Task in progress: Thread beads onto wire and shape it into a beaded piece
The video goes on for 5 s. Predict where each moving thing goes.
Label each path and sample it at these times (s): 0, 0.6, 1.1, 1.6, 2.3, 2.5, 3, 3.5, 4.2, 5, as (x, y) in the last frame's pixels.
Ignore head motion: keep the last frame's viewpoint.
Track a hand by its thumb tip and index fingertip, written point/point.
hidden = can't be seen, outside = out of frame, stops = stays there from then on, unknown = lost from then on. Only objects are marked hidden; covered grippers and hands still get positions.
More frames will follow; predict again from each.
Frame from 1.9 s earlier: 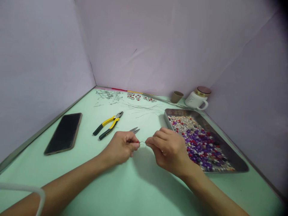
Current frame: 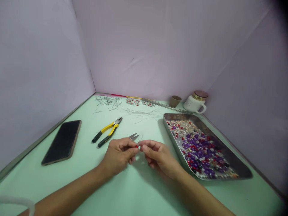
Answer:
beaded wire piece: (139, 147) (142, 156) (139, 160) (141, 161) (141, 156) (144, 158) (142, 166) (143, 171) (144, 176) (140, 172)
left hand: (139, 149)/(138, 151) (145, 158)/(141, 164) (142, 161)/(141, 170) (139, 163)/(138, 171) (136, 156)/(136, 153) (138, 156)/(139, 151) (137, 158)/(137, 162) (138, 167)/(136, 172) (138, 177)/(137, 181) (139, 166)/(134, 168)
right hand: (143, 145)/(139, 145) (143, 149)/(144, 151) (141, 155)/(140, 154) (142, 151)/(140, 157) (146, 150)/(142, 151) (149, 151)/(146, 153) (148, 159)/(146, 155) (150, 161)/(149, 163) (149, 168)/(147, 168) (146, 170)/(142, 170)

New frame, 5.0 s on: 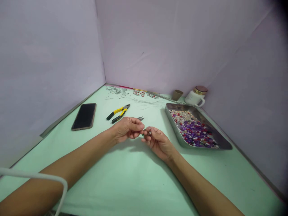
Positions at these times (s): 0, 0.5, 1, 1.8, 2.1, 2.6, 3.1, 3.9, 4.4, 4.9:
left hand: (146, 127)/(142, 129) (144, 121)/(142, 127) (148, 125)/(146, 130) (147, 125)/(145, 130) (147, 126)/(144, 130) (148, 124)/(143, 130) (148, 126)/(145, 131) (148, 128)/(146, 126) (146, 130)/(147, 129) (147, 128)/(148, 124)
right hand: (151, 130)/(147, 131) (150, 127)/(152, 125) (150, 127)/(151, 126) (146, 130)/(149, 129) (146, 132)/(149, 131) (147, 130)/(149, 129) (146, 131)/(148, 130) (148, 129)/(150, 130) stops

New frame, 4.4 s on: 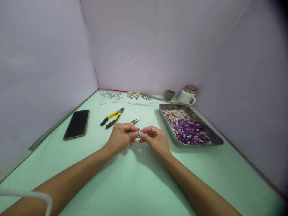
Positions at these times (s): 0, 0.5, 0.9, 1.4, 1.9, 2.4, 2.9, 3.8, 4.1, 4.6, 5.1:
beaded wire piece: (139, 134) (140, 131) (139, 134) (139, 135) (138, 131) (139, 136) (137, 134) (139, 135) (138, 133) (130, 127) (136, 132)
left hand: (139, 133)/(140, 132) (140, 132)/(141, 128) (137, 133)/(141, 133) (135, 137)/(141, 140) (140, 133)/(139, 130) (141, 133)/(140, 135) (138, 132)/(138, 129) (140, 131)/(138, 129) (139, 134)/(140, 133) (132, 130)/(133, 129) (138, 134)/(139, 133)
right hand: (139, 134)/(142, 133) (141, 131)/(144, 132) (139, 135)/(142, 135) (139, 137)/(141, 139) (140, 132)/(139, 134) (140, 135)/(138, 138) (140, 135)/(139, 137) (142, 134)/(140, 138) (142, 138)/(139, 141) (153, 129)/(149, 131) (141, 136)/(140, 138)

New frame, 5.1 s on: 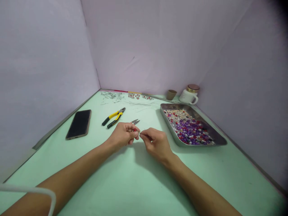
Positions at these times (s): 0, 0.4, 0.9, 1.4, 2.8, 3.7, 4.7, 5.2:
beaded wire piece: (137, 132) (136, 137) (137, 130) (139, 131) (139, 139) (145, 129) (143, 132) (141, 135)
left hand: (139, 134)/(140, 133) (134, 141)/(136, 144) (140, 131)/(140, 131) (140, 133)/(140, 127) (136, 141)/(137, 143) (139, 131)/(138, 128) (139, 132)/(139, 134) (141, 134)/(140, 135)
right hand: (142, 136)/(140, 138) (146, 141)/(142, 143) (145, 129)/(143, 128) (145, 133)/(141, 129) (142, 140)/(140, 142) (146, 129)/(146, 131) (142, 135)/(143, 135) (140, 140)/(141, 141)

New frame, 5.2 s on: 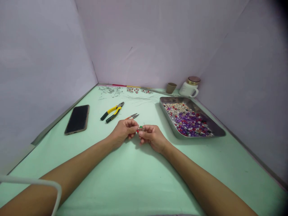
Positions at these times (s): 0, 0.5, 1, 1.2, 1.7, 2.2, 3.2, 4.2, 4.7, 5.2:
right hand: (138, 133)/(140, 134) (139, 129)/(140, 131) (140, 129)/(142, 127) (139, 128)/(141, 127) (139, 129)/(142, 127) (139, 128)/(140, 126) (137, 134)/(139, 133) (140, 127)/(139, 125) (141, 124)/(141, 124) (142, 124)/(145, 125)

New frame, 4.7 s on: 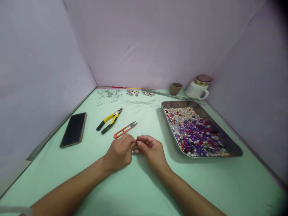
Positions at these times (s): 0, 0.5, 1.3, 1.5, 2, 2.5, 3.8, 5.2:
left hand: (132, 144)/(135, 147) (134, 139)/(132, 144) (127, 141)/(132, 136) (132, 144)/(135, 142) (134, 143)/(134, 143) (135, 143)/(134, 141) (135, 145)/(135, 145) (132, 142)/(130, 144)
right hand: (136, 141)/(138, 139) (138, 141)/(141, 141) (138, 141)/(140, 140) (138, 143)/(138, 141) (139, 140)/(138, 134) (135, 142)/(136, 140) (140, 145)/(134, 140) (140, 140)/(138, 133)

